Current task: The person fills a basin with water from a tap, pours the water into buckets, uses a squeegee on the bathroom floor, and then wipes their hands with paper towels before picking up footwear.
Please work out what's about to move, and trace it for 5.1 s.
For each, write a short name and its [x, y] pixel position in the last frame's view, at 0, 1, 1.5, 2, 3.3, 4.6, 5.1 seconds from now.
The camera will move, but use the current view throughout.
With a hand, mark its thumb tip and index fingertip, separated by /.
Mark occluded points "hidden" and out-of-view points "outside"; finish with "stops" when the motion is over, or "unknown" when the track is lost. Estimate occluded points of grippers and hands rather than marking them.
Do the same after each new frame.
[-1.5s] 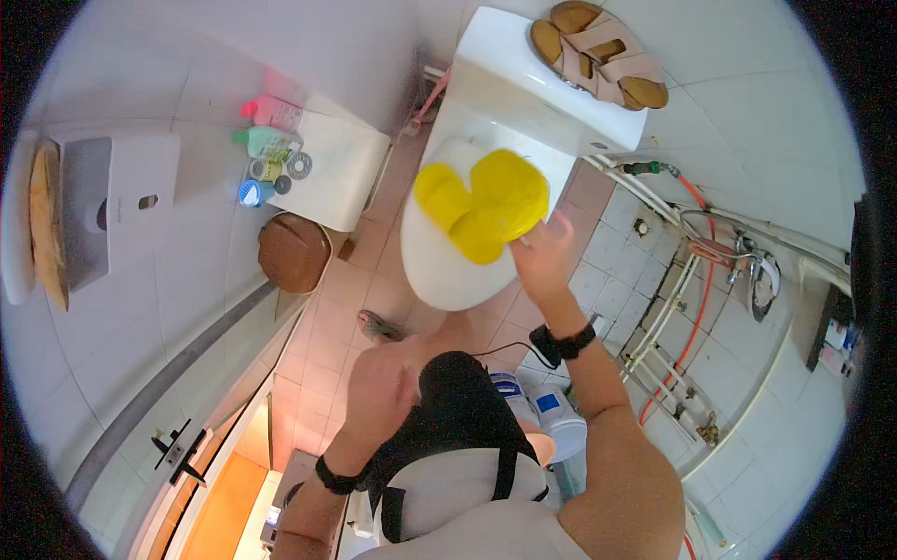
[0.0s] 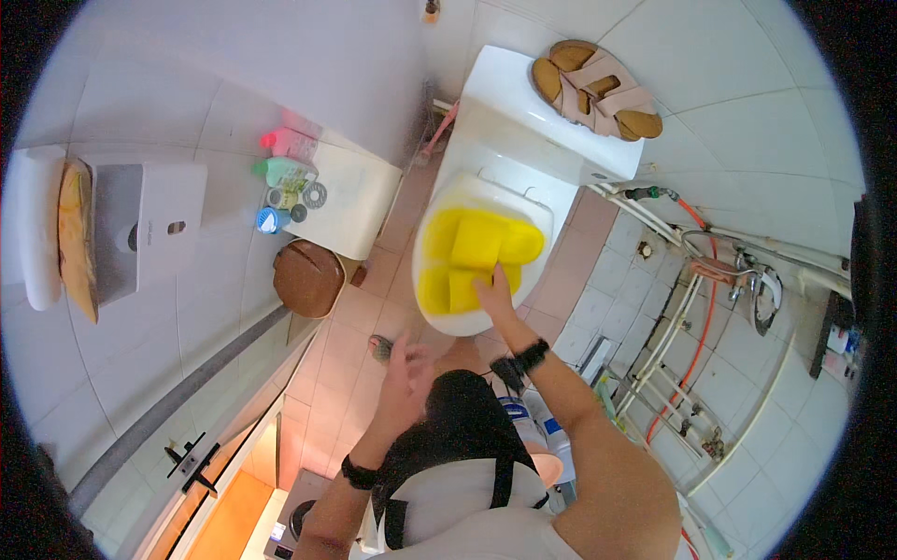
pair of yellow slippers: [476, 259] [478, 325] [329, 375] [315, 399] [321, 408] [330, 413] [333, 402]
pair of beige strap sandals: [596, 90] [596, 90] [596, 90] [591, 90] [487, 208] [483, 215] [483, 215]
left hand: [430, 366]/[412, 331] [432, 350]/[448, 332] [298, 400]/[306, 382] [286, 425]/[292, 408] [295, 435]/[300, 420] [314, 422]/[322, 407] [304, 428]/[312, 413]
right hand: [474, 276]/[485, 254] [477, 387]/[465, 349] [680, 196]/[680, 179] [587, 104]/[618, 107] [493, 207]/[505, 200] [533, 285]/[538, 261] [554, 307]/[560, 290]

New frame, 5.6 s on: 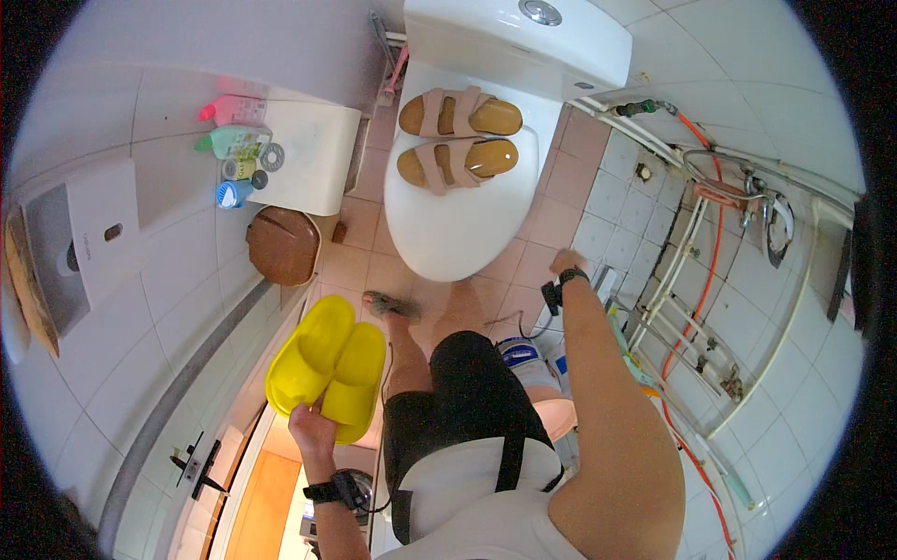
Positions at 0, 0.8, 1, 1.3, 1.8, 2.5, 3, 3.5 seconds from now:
pair of yellow slippers: [328, 367] [318, 365] [321, 364] [309, 371] [256, 342] [209, 363] [210, 359] [259, 360]
pair of beige strap sandals: [458, 137] [457, 137] [462, 137] [460, 185] [643, 292] [731, 371] [725, 370] [688, 348]
left hand: [300, 400]/[306, 381] [291, 404]/[297, 384] [293, 403]/[299, 383] [281, 412]/[288, 390] [234, 386]/[237, 363] [213, 394]/[201, 381] [206, 388]/[199, 381] [212, 412]/[223, 374]
right hand: [546, 258]/[553, 252] [448, 146]/[470, 126] [462, 146]/[469, 135] [496, 157]/[491, 169] [648, 258]/[629, 246] [734, 324]/[726, 302] [725, 314]/[722, 303] [708, 276]/[703, 267]

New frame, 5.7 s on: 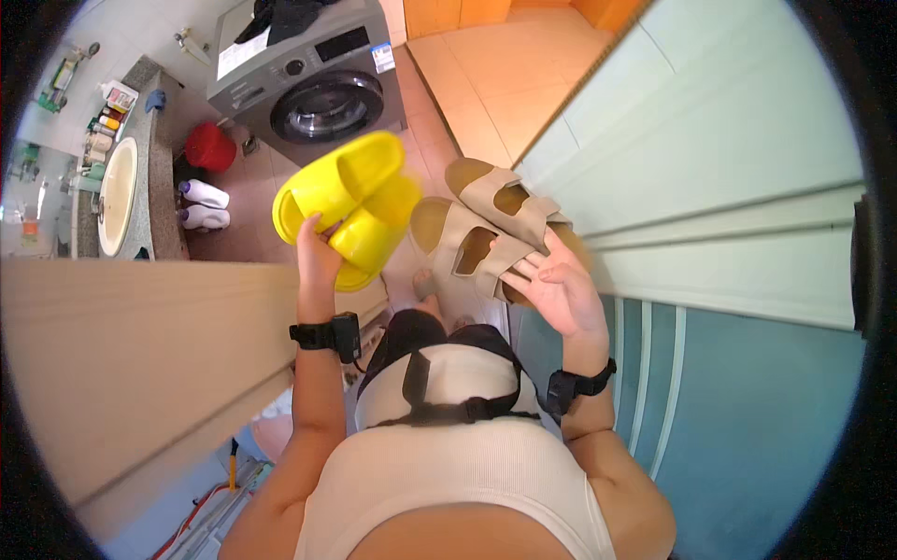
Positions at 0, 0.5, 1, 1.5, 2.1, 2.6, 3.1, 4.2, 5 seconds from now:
pair of yellow slippers: [350, 207] [392, 233] [375, 156] [389, 61] [461, 5] outside [654, 19] [780, 162] [810, 233]
pair of beige strap sandals: [498, 231] [356, 121] [341, 70] outside outside outside [696, 20] [799, 175] [824, 252]
left hand: [314, 208]/[322, 195] [349, 188]/[375, 184] [322, 132]/[341, 124] [359, 29]/[380, 32] outside outside [665, 13]/[665, 24] [784, 164]/[782, 174] [813, 235]/[809, 242]
right hand: [545, 269]/[527, 214] [429, 140]/[396, 101] [382, 60]/[364, 55] outside outside outside [698, 23]/[700, 33] [803, 181]/[799, 187] [826, 257]/[822, 259]

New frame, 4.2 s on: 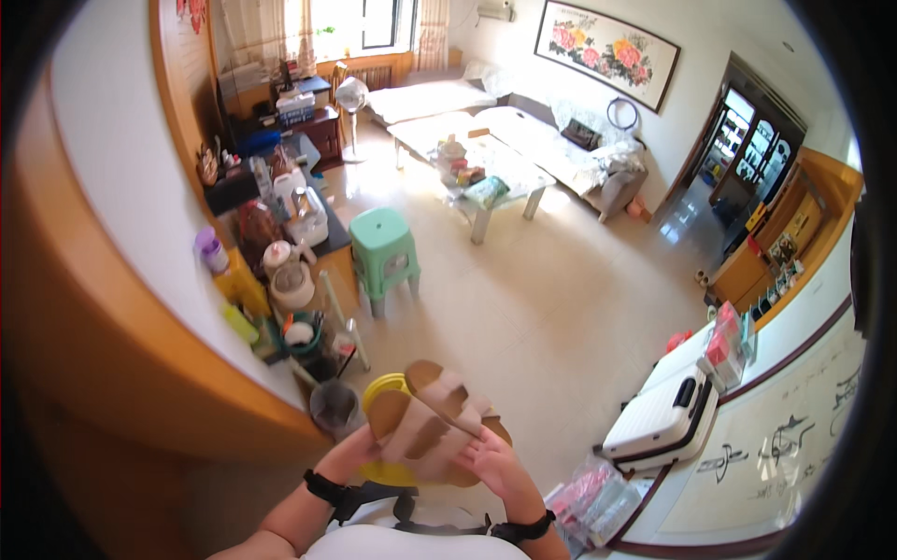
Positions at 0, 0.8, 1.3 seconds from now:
pair of yellow slippers: [390, 427] [452, 228] [451, 177]
pair of beige strap sandals: [435, 423] [494, 199] [471, 139]
left hand: [391, 418]/[409, 412] [452, 218]/[462, 226] [439, 158]/[448, 165]
right hand: [474, 454]/[461, 418] [515, 210]/[504, 205] [482, 143]/[473, 142]

